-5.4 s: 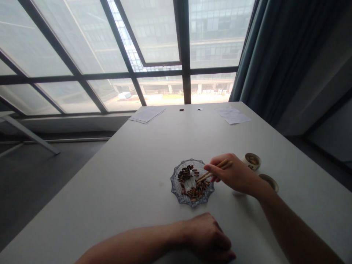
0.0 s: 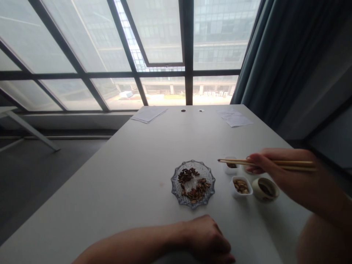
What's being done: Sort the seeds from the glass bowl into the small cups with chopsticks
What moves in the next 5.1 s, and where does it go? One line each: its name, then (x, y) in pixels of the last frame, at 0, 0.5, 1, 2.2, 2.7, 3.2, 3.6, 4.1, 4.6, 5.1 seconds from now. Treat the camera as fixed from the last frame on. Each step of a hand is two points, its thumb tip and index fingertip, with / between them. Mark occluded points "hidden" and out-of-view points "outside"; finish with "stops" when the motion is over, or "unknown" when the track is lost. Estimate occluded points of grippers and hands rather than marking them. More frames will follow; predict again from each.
pair of wooden chopsticks: (267, 164) (309, 170) (221, 170) (224, 166) (309, 175) (258, 168) (219, 175) (217, 173) (263, 153) (252, 158)
right hand: (251, 158)/(251, 166) (287, 156)/(288, 166) (212, 167)/(216, 180) (216, 158)/(214, 169) (285, 162)/(287, 172) (244, 161)/(244, 171) (209, 173)/(214, 182) (206, 170)/(215, 183) (247, 143)/(247, 152) (238, 151)/(238, 161)

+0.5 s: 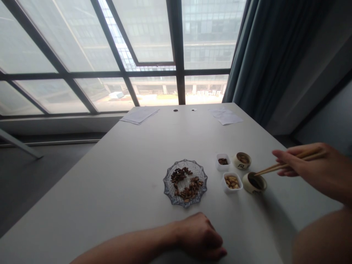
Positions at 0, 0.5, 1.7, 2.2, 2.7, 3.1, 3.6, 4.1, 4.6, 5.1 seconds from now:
pair of wooden chopsticks: (290, 163) (210, 168) (212, 164) (291, 167) (244, 163) (209, 173) (207, 171) (249, 149) (239, 155) (211, 169)
right hand: (271, 151)/(273, 160) (201, 165)/(205, 178) (204, 157)/(204, 168) (269, 156)/(272, 166) (231, 157)/(232, 168) (199, 172)/(205, 180) (196, 169)/(206, 181) (234, 140)/(235, 149) (225, 149)/(227, 158) (201, 166)/(207, 176)

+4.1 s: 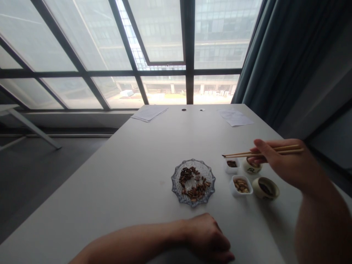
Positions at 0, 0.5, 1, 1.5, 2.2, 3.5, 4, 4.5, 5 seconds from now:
pair of wooden chopsticks: (263, 153) (253, 157) (221, 170) (218, 171) (216, 170) hidden (318, 175) (290, 167) (244, 171)
right hand: (248, 142)/(248, 151) (238, 150)/(239, 160) (211, 166)/(216, 176) (208, 167)/(213, 177) (208, 166)/(215, 178) unknown

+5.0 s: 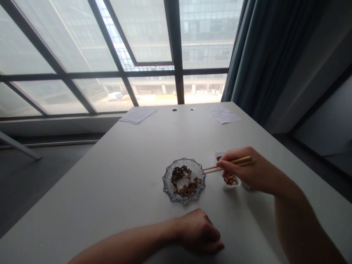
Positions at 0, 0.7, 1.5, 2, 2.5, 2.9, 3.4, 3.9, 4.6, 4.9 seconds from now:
pair of wooden chopsticks: (228, 165) (210, 169) (206, 169) (205, 169) (213, 162) (249, 143) (211, 171) (206, 172) (246, 143) (206, 160)
right hand: (217, 164)/(222, 174) (197, 165)/(206, 176) (194, 164)/(203, 177) (193, 167)/(201, 175) (203, 157)/(210, 166) (238, 134)/(240, 145) (201, 171)/(205, 177) (196, 167)/(205, 178) (233, 135)/(235, 143) (197, 157)/(201, 165)

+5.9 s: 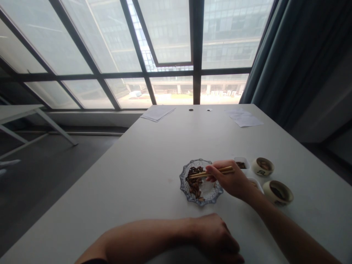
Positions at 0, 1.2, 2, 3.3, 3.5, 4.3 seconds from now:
pair of wooden chopsticks: (212, 173) (343, 175) (326, 174) (211, 174) (218, 170) (308, 169)
right hand: (203, 169)/(207, 179) (311, 159)/(314, 168) (298, 165)/(303, 170) (202, 171)/(208, 181) (211, 164)/(213, 174) (283, 157)/(290, 166)

